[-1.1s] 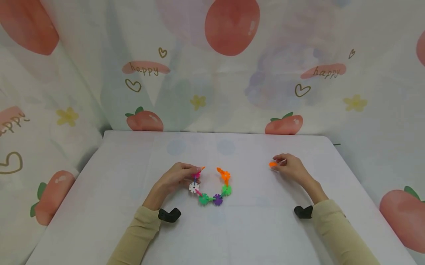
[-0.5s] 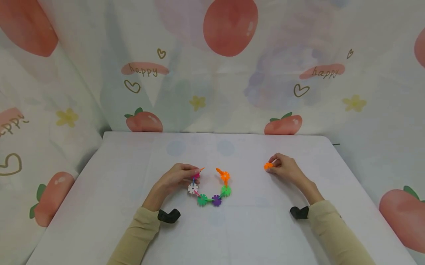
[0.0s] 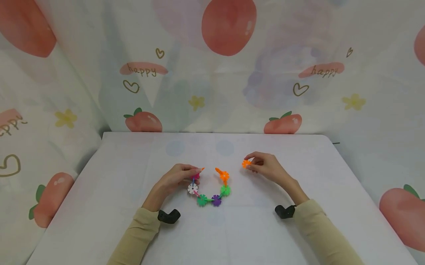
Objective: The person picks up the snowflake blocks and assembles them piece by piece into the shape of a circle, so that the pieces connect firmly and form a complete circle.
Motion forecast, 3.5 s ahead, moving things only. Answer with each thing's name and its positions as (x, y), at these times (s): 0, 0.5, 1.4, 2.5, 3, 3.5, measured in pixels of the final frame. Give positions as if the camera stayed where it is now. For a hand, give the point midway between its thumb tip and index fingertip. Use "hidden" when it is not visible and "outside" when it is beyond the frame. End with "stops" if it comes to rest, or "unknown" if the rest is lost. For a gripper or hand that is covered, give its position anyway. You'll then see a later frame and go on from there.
orange snowflake block: (246, 163) (222, 162) (205, 168) (204, 168) stops
right hand: (253, 164) (231, 162) (214, 166) (223, 172) stops

